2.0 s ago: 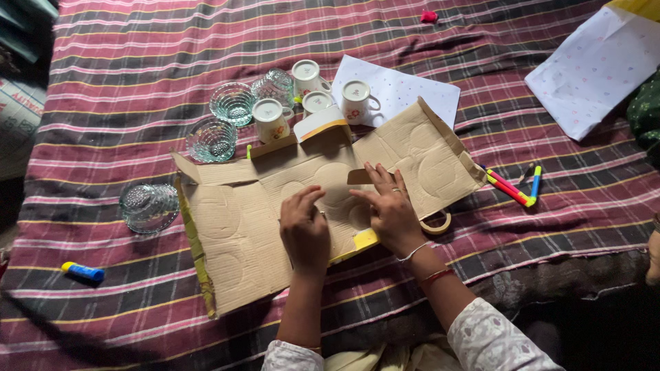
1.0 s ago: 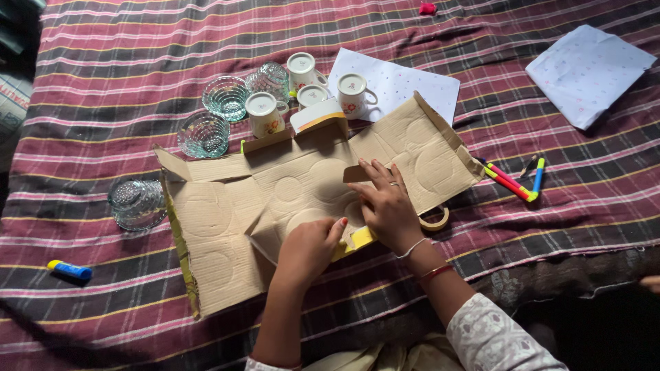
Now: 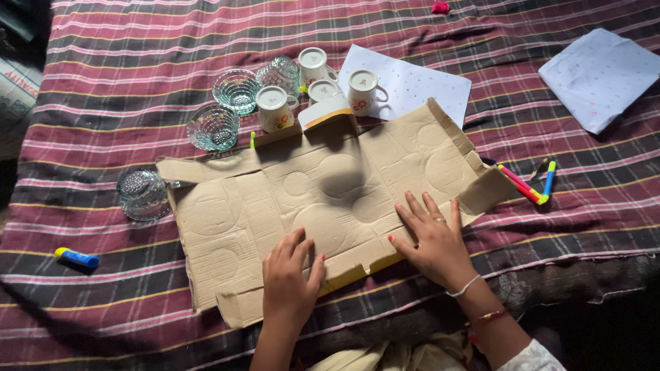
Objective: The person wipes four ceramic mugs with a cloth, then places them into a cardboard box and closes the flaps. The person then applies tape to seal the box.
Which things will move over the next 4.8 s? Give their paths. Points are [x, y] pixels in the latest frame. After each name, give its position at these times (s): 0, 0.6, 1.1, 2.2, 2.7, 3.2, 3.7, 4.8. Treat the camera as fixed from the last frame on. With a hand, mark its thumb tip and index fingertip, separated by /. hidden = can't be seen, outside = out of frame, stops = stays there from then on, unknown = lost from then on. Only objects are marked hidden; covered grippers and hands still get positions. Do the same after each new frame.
cream cloth: hidden hidden hidden hidden [309, 269] [378, 237] [331, 238] [351, 221]
left hand: [322, 258]/[311, 240] [349, 272]/[319, 220] [350, 279]/[325, 230] [373, 358]/[357, 351] [279, 234]/[268, 222] [398, 240]/[415, 210] [310, 199]/[294, 168] [345, 182]/[328, 155]
right hand: [393, 239]/[398, 204] [390, 274]/[405, 216] [391, 244]/[405, 231] [377, 251]/[392, 187] [375, 249]/[395, 182] [416, 207]/[413, 181] [403, 213]/[409, 187] [405, 212]/[404, 183]

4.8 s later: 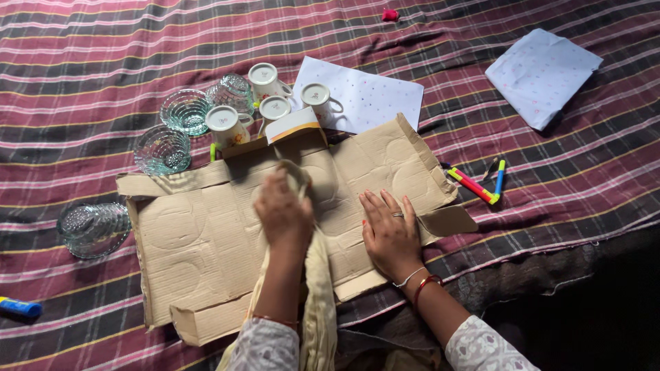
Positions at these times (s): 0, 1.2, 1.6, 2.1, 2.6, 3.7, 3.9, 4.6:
cream cloth: [312, 237] [279, 250] [279, 247] [275, 245] [207, 276] [328, 256] [317, 243] [255, 233]
left hand: [304, 198]/[285, 173] [257, 200]/[240, 190] [261, 201]/[246, 191] [258, 201]/[237, 185] [166, 239]/[148, 221] [334, 243]/[341, 207] [330, 218]/[336, 189] [236, 192]/[225, 164]
right hand: [365, 224]/[362, 195] [297, 209]/[303, 185] [305, 165]/[319, 137] [316, 170]/[334, 150] [317, 171]/[335, 148] [339, 167]/[342, 149] [339, 162]/[342, 150] [342, 163]/[343, 145]

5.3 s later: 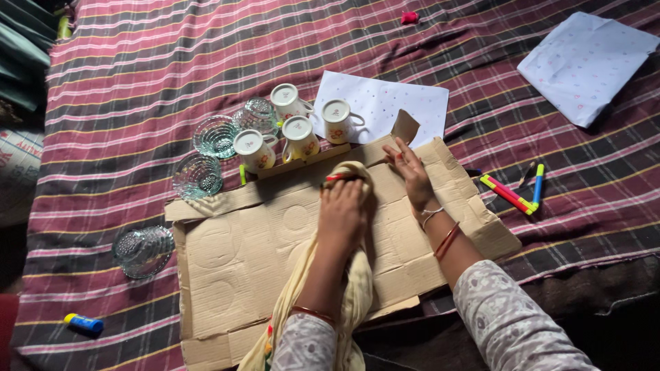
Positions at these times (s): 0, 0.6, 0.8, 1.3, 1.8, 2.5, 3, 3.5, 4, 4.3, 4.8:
cream cloth: [353, 237] [390, 266] [385, 263] [382, 253] [393, 285] [317, 293] [290, 299] [254, 311] [233, 321] [218, 323] [175, 335]
left hand: [362, 207]/[359, 179] [415, 272]/[424, 238] [403, 249]/[413, 217] [404, 237]/[407, 204] [426, 291]/[434, 254] [313, 272]/[296, 246] [264, 274]/[251, 252] [207, 290]/[199, 267] [186, 294]/[186, 279] [169, 299]/[171, 284] [128, 316]/[104, 303]
right hand: [399, 153]/[396, 138] [421, 146]/[401, 140] [440, 142]/[409, 140] [455, 139]/[419, 140] [452, 139]/[423, 138] [431, 152]/[418, 143] [369, 220]/[371, 197] stops

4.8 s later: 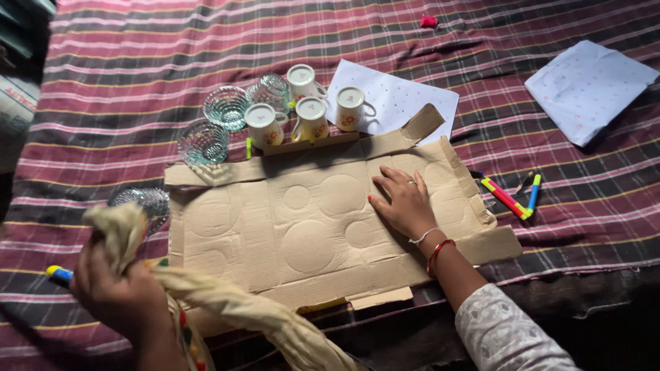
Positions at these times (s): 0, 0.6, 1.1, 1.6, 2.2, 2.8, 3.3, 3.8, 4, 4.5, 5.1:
cream cloth: [175, 280] [293, 229] [292, 224] [292, 228] [283, 250] [310, 266] [297, 244] [288, 231] [286, 230] [290, 234] [290, 237]
white floral ceramic mug: [350, 108] [350, 108] [354, 110] [367, 111] [356, 204] [347, 205] [344, 197] [343, 198] [339, 203] [349, 200] [350, 200]
left hand: [131, 254]/[110, 237] [330, 219]/[315, 201] [331, 218]/[315, 193] [323, 217]/[315, 195] [345, 217]/[343, 210] [343, 222]/[349, 208] [301, 191]/[296, 192] [333, 205]/[324, 178] [322, 200]/[307, 176] [332, 203]/[320, 175] [338, 219]/[351, 201]
right hand: [371, 199]/[377, 181] [338, 152]/[342, 127] [341, 122]/[357, 80] [373, 99]/[389, 93] [377, 184]/[357, 186] [351, 211]/[354, 178] [348, 212]/[352, 181] [345, 219]/[352, 184] [341, 228]/[349, 186] [342, 221]/[364, 178] [337, 220]/[351, 183]

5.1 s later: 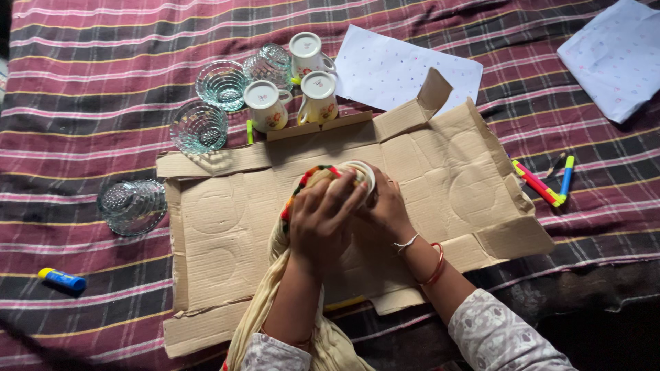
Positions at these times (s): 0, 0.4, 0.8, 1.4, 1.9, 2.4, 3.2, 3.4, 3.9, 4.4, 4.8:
cream cloth: [295, 227] [298, 224] [297, 220] [307, 222] [305, 220] [299, 222] [309, 233] [311, 233] [296, 221] [294, 220] [290, 217]
white floral ceramic mug: [356, 181] [355, 183] [347, 194] [344, 185] [339, 190] [351, 195] [343, 192] [351, 179] [363, 170] [361, 178] [356, 181]
left hand: [346, 206]/[361, 186] [341, 201]/[361, 185] [332, 197]/[342, 178] [317, 182]/[297, 165] [319, 189]/[305, 165] [356, 204]/[351, 181] [316, 173]/[310, 180] [313, 175]/[311, 181] [327, 183]/[310, 166] [338, 189]/[332, 169] [322, 184]/[329, 165]
right hand: [343, 204]/[357, 163] [343, 204]/[356, 162] [333, 215]/[340, 174] [360, 206]/[367, 151] [351, 215]/[352, 166] [344, 215]/[347, 186] [351, 218]/[349, 188] [365, 196]/[361, 170] [396, 164]/[370, 159] [384, 174]/[360, 163] [381, 178]/[358, 164]

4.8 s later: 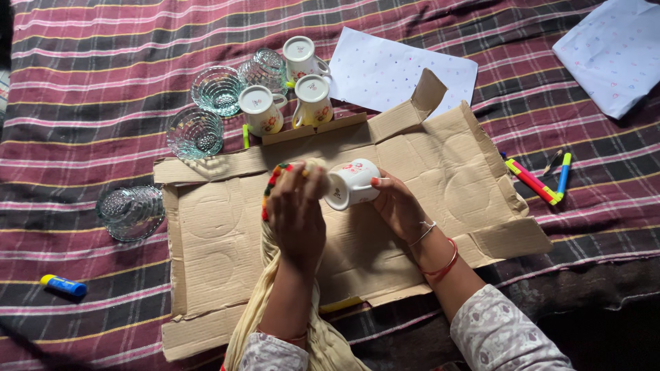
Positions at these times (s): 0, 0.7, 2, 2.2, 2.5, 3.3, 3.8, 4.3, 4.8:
cream cloth: [286, 222] [288, 219] [297, 232] [293, 219] [297, 220] [297, 242] [299, 239] [301, 239] [307, 233]
white floral ceramic mug: [352, 183] [345, 174] [342, 196] [347, 181] [354, 168] [353, 183] [354, 174] [357, 170] [364, 152]
left hand: [316, 188]/[322, 169] [292, 186]/[275, 160] [329, 193]/[314, 178] [280, 184]/[259, 172] [309, 183]/[288, 169] [341, 204]/[331, 203] [350, 205]/[328, 174] [347, 202]/[339, 175] [310, 181]/[300, 174]
right hand: [376, 180]/[354, 166] [359, 195]/[352, 171] [348, 214]/[342, 207] [363, 202]/[356, 191] [383, 164]/[363, 166] [385, 176]/[364, 180] [383, 176]/[374, 174] [374, 198]/[380, 150] [369, 177]/[386, 132]

